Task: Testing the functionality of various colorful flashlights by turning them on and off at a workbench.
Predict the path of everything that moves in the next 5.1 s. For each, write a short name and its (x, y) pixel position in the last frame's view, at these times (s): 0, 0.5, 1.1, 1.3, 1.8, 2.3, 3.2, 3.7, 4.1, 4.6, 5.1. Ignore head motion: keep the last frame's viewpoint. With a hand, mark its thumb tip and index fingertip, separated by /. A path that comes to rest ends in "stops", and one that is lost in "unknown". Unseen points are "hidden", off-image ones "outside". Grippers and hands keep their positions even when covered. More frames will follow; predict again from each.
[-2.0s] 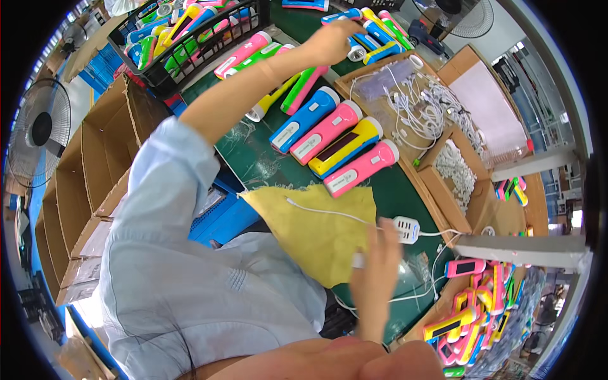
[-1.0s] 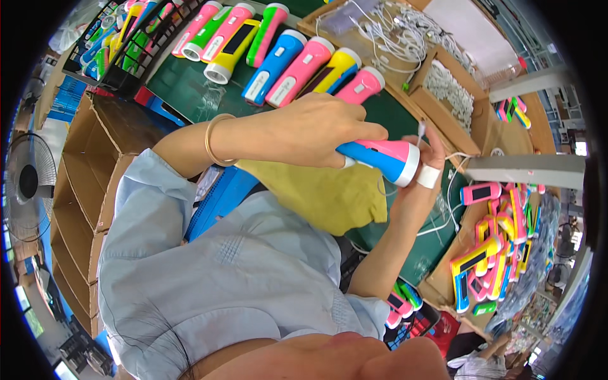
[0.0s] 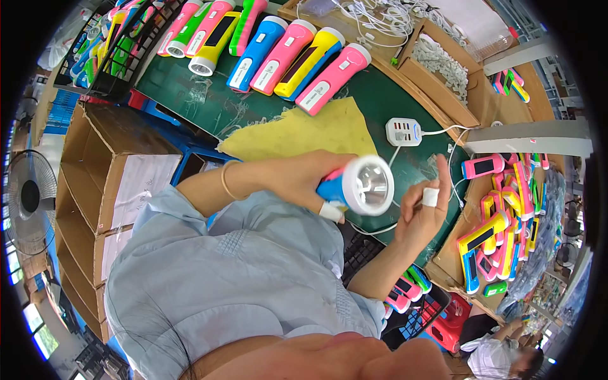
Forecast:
blue and pink flashlight: (353, 186) (336, 164) (348, 158) (345, 165) (366, 72) (372, 112) (125, 119) hidden hidden hidden (95, 153)
yellow flashlight with blue back: outside outside outside outside outside outside outside outside outside outside (381, 180)
white charging cable: (393, 158) (375, 165) (398, 142) (390, 174) (366, 161) (379, 148) (378, 172) (373, 178) (368, 176) (383, 171) (397, 154)
left hand: (338, 225)/(368, 181) (361, 145)/(364, 151) (375, 140)/(378, 146) (371, 158)/(372, 153) (406, 80)/(360, 32) (397, 93)/(397, 99) (119, 97)/(138, 87) (93, 57)/(79, 58) outside (296, 2)/(319, 14) (335, 158)/(355, 163)
right hand: (439, 182)/(439, 159) (389, 175)/(380, 166) (405, 158)/(401, 141) (410, 125)/(398, 114) (404, 147)/(406, 132) (390, 138)/(391, 131) (395, 164)/(395, 163) (398, 171)/(403, 155) (391, 179)/(385, 168) (427, 157)/(427, 137) (426, 160)/(427, 153)

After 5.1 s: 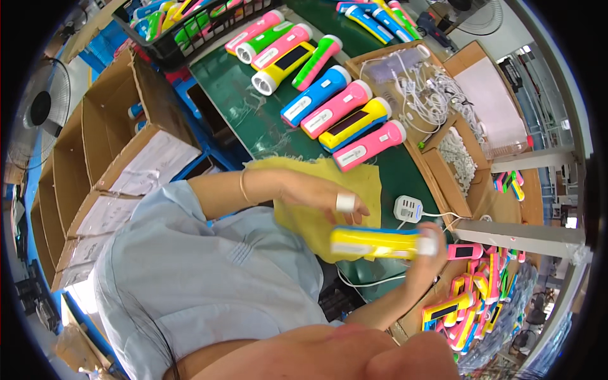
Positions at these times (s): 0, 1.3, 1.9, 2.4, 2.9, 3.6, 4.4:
yellow flashlight with blue back: (382, 243) (409, 174) (385, 184) (354, 238) (356, 204) (375, 195) (371, 186)
white charging cable: (401, 226) (369, 227) (379, 219) (390, 214) (371, 231) (391, 214) (387, 207)
left hand: (353, 214)/(363, 223) (432, 176)/(425, 156) (400, 147)/(417, 173) (347, 252)/(380, 220) (365, 223)/(371, 176) (369, 218)/(380, 175) (379, 129)/(396, 174)
right hand: (422, 237)/(423, 231) (404, 230)/(406, 226) (328, 251)/(338, 235) (342, 227)/(366, 215) (382, 245)/(366, 247) (381, 213)/(374, 220) (364, 204)/(362, 192)

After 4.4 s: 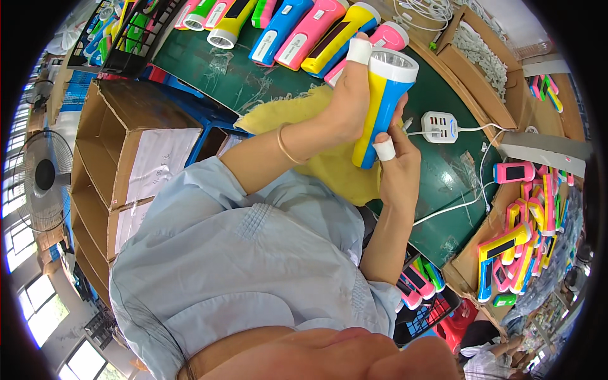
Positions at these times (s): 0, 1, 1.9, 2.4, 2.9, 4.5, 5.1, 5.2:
yellow flashlight with blue back: (382, 106) hidden hidden (539, 213) stops
blue flashlight with yellow back: hidden outside (370, 170) (373, 143) (402, 107) (385, 108) (392, 122) (392, 123)
white charging cable: (409, 129) (483, 157) (437, 117) (421, 188) (408, 202) (423, 209) (429, 159) (428, 156)
white USB charging hub: (439, 127) (452, 193) (461, 181) stops
left hand: (361, 34)/(406, 84) outside (416, 111)/(418, 121) (401, 144)/(401, 142) (419, 100)/(414, 86) (362, 87)/(422, 97) (404, 144)/(404, 76) (403, 145)/(403, 74)
right hand: (378, 132)/(375, 117) (526, 215)/(532, 208) (405, 148)/(419, 126) (432, 148)/(443, 128) (429, 175)/(422, 160) (350, 149)/(387, 142) (427, 163)/(412, 174) (430, 161)/(415, 176)

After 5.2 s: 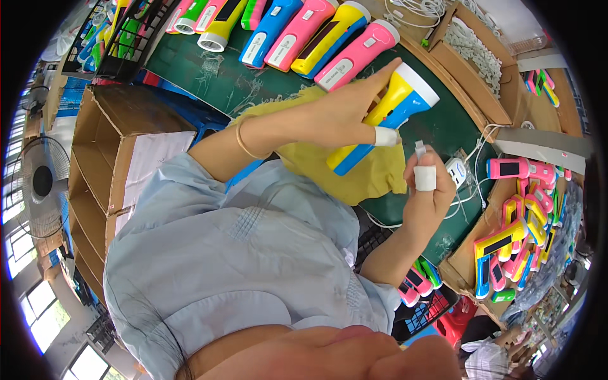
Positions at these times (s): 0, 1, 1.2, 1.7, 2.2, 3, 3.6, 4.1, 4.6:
blue flashlight with yellow back: (383, 120) (397, 112) (394, 101) (390, 117) (383, 111) (473, 146) (528, 181) stops
pink flashlight with yellow back: hidden hidden hidden hidden hidden outside (365, 6) (357, 177) (379, 131)
white charging cable: (420, 152) (408, 129) (436, 145) (423, 199) (416, 135) (454, 150) (484, 164) (428, 126) (414, 155)
white USB charging hub: (455, 174) (455, 174) (455, 174) (455, 174) (455, 174) (458, 200) (454, 177) stops
left hand: (394, 142)/(393, 70) (400, 141)/(396, 82) (412, 118)/(397, 58) (398, 50)/(407, 86) (365, 42)/(405, 78) outside outside/(380, 8) (381, 184)/(401, 172) (405, 105)/(419, 122)
right hand: (422, 157)/(408, 173) (407, 127)/(409, 141) (428, 156)/(427, 147) (386, 134)/(376, 120) (381, 128)/(398, 123) (535, 230)/(532, 226) (504, 175)/(497, 146) (412, 148)/(420, 134) (400, 162)/(398, 149)

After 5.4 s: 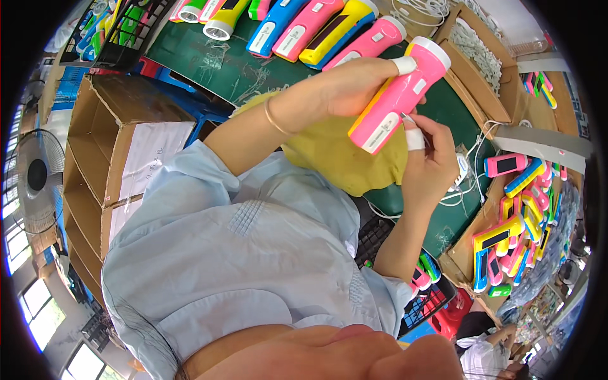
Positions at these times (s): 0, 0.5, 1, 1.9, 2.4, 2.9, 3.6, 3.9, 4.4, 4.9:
pink flashlight with yellow back: (399, 97) (399, 94) (392, 86) (390, 84) (394, 95) (402, 100) (399, 111) (406, 107) (403, 95) (416, 98)
white charging cable: (408, 119) (403, 136) (427, 181) (426, 191) (435, 123) (460, 137) (416, 124) (408, 130) (432, 124) (451, 194)
yellow cloth: (337, 147) (337, 147) (337, 147) (337, 147) (370, 160) (383, 162) (376, 157) stops
pink flashlight with white rim: (366, 45) (366, 45) (366, 45) (366, 45) (378, 45) (389, 43) (395, 39) stops
left hand: (412, 64)/(422, 83) (418, 66)/(419, 77) (371, 27)/(426, 68) (388, 52)/(418, 73) (419, 107)/(408, 85) (417, 118)/(406, 72) (401, 134)/(400, 87) (405, 127)/(399, 80) (383, 27)/(423, 59) (409, 32)/(440, 72)
right hand: (412, 128)/(416, 122) (409, 152)/(412, 138) (355, 174)/(356, 162) (366, 125)/(390, 117) (428, 127)/(436, 124) (461, 138)/(455, 138) (416, 131)/(417, 139) (419, 131)/(419, 135) (400, 130)/(417, 118) (426, 121)/(407, 110)

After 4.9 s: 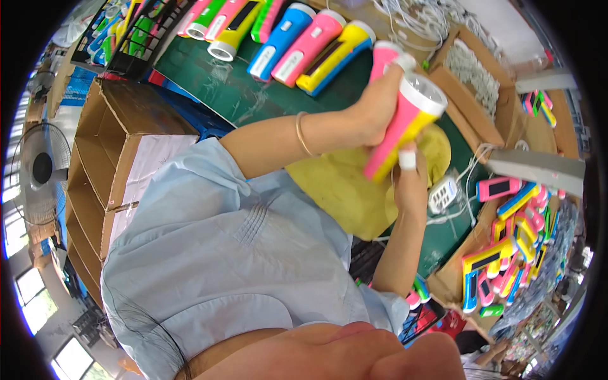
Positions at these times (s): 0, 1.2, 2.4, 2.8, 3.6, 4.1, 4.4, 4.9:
blue and pink flashlight: hidden outside (380, 162) (382, 143) (412, 112) (398, 119) (379, 125) (373, 135)
white charging cable: (435, 218) (463, 186) (411, 180) (407, 178) (421, 169) (382, 190) (409, 216) (420, 225)
left hand: (398, 60)/(429, 99) outside (384, 184)/(396, 156) (404, 121)/(408, 135) (429, 94)/(432, 104) (406, 88)/(428, 109) (368, 64)/(419, 105) (388, 115)/(399, 123)
right hand: (412, 148)/(396, 136) (471, 205)/(474, 193) (378, 187)/(396, 166) (383, 184)/(390, 169) (418, 173)/(423, 166) (359, 201)/(370, 186) (332, 218)/(333, 207) (389, 177)/(384, 170)

